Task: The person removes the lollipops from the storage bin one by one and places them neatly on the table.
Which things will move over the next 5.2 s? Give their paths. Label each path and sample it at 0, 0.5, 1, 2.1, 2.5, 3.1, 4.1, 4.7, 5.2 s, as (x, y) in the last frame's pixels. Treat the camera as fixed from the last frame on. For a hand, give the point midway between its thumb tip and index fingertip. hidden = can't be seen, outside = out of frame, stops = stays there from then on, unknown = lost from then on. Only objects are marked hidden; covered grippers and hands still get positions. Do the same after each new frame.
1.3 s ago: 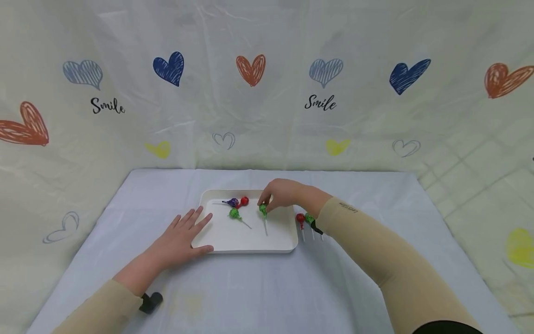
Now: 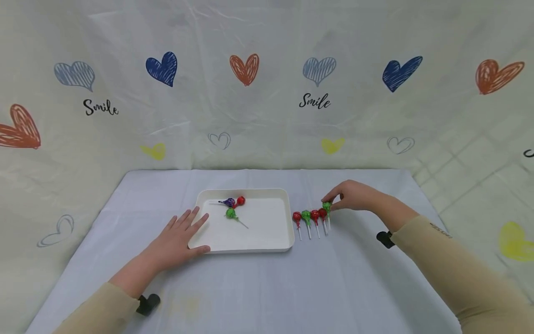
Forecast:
green lollipop: (231, 214) (231, 214) (231, 214) (231, 214) (231, 214) (231, 214) (233, 216) (239, 215) (253, 207)
right hand: (334, 207) (339, 212) (338, 207) (288, 200) (263, 204) (239, 212) (238, 220) (245, 219) (258, 209)

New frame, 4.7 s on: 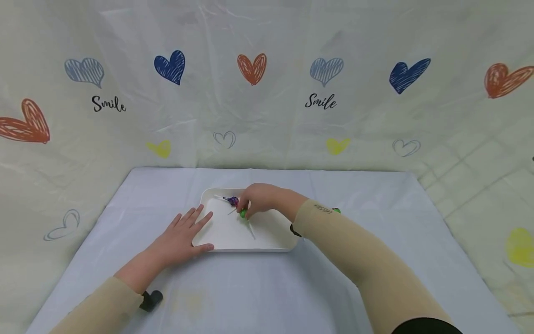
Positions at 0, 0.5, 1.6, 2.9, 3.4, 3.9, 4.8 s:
green lollipop: (244, 214) (257, 206) (344, 207) (346, 212) stops
right hand: (249, 218) (263, 209) (350, 208) (352, 206) (335, 200) (301, 194) (257, 200)

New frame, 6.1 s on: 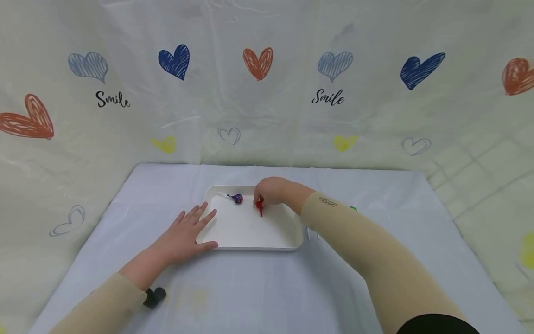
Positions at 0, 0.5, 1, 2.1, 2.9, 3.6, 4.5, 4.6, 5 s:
red lollipop: (259, 204) (264, 207) (263, 205) (277, 197) (336, 200) (364, 210) stops
right hand: (265, 207) (268, 205) (269, 209) (283, 199) (342, 201) (371, 211) (365, 205) (362, 204) (350, 201)

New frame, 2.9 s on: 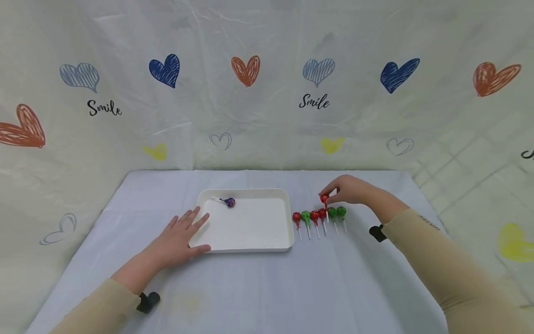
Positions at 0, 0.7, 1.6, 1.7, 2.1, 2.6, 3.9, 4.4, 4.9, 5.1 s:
red lollipop: (325, 199) (352, 209) stops
right hand: (330, 200) (358, 209) (352, 203) (350, 202) (338, 200) (316, 199) (243, 201) (236, 202) stops

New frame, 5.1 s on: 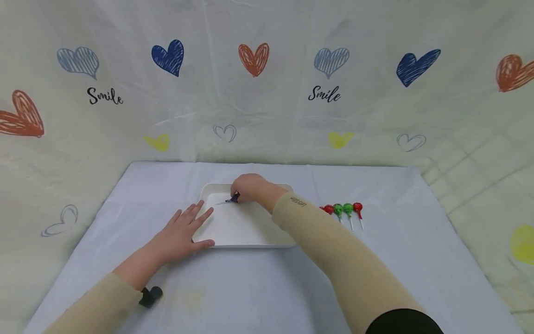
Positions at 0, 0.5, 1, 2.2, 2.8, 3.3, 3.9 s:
purple lollipop: (234, 198) (251, 204) (260, 206) (260, 207) (264, 201) (287, 194) hidden
right hand: (242, 200) (258, 204) (265, 205) (265, 208) (270, 203) (293, 195) unknown

